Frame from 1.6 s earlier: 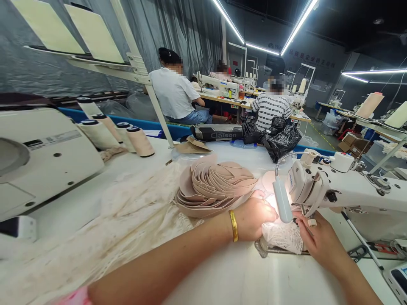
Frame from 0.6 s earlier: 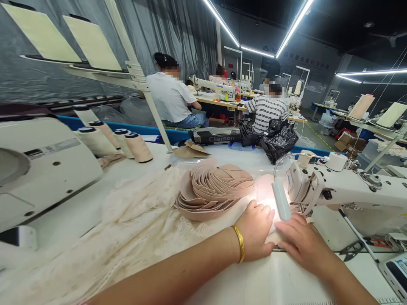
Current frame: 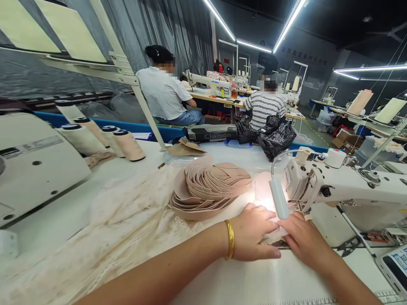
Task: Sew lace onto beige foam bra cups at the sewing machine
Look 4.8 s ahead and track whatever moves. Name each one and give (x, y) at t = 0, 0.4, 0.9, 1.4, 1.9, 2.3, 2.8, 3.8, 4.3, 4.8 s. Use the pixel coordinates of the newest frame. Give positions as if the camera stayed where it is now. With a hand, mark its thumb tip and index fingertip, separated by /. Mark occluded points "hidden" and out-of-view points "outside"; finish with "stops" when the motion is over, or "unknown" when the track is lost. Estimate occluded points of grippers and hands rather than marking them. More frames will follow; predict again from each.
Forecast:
beige foam bra cup piece with lace: (275, 227) (282, 227) (279, 225) (276, 224) (275, 223) (277, 223) (277, 220) (280, 221) stops
left hand: (277, 255)/(273, 237) (261, 236)/(275, 235) (259, 228)/(274, 229) (259, 227)/(271, 231) (262, 229)/(269, 231) (262, 229)/(272, 231) (263, 226)/(270, 227) (266, 225)/(271, 226) (262, 227)/(269, 228) (263, 227)/(273, 227)
right hand: (290, 234)/(279, 230) (300, 228)/(292, 233) (291, 225)/(283, 225) (289, 233)/(275, 232) (289, 234)/(273, 230) (291, 230)/(279, 231) (293, 225)/(283, 226) (298, 218)/(293, 216) stops

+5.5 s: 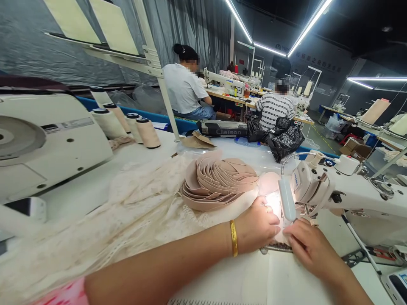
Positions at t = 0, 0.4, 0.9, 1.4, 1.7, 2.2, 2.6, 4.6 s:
beige foam bra cup piece with lace: (279, 215) (279, 214) (274, 197) (272, 193) (271, 183) (255, 217) (256, 203) hidden
left hand: (275, 238)/(271, 234) (273, 238)/(266, 241) (276, 223)/(275, 224) (277, 172)/(273, 168) (276, 163)/(273, 157) (245, 242)/(254, 246) (268, 229)/(271, 231) unknown
right hand: (293, 236)/(285, 240) (292, 238)/(284, 244) (291, 230)/(283, 226) stops

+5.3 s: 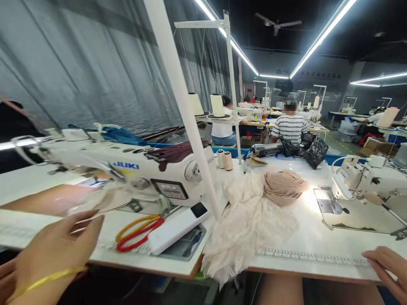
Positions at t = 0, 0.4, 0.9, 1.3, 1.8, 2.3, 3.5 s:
pile of cream lace fabric: (245, 222) (254, 217) (238, 190) stops
right hand: (363, 264)/(356, 257) (307, 247)/(296, 236) (315, 241)/(306, 236) (317, 219)/(309, 217) (299, 199)/(296, 202) (295, 198)/(292, 202) (291, 198)/(286, 202)

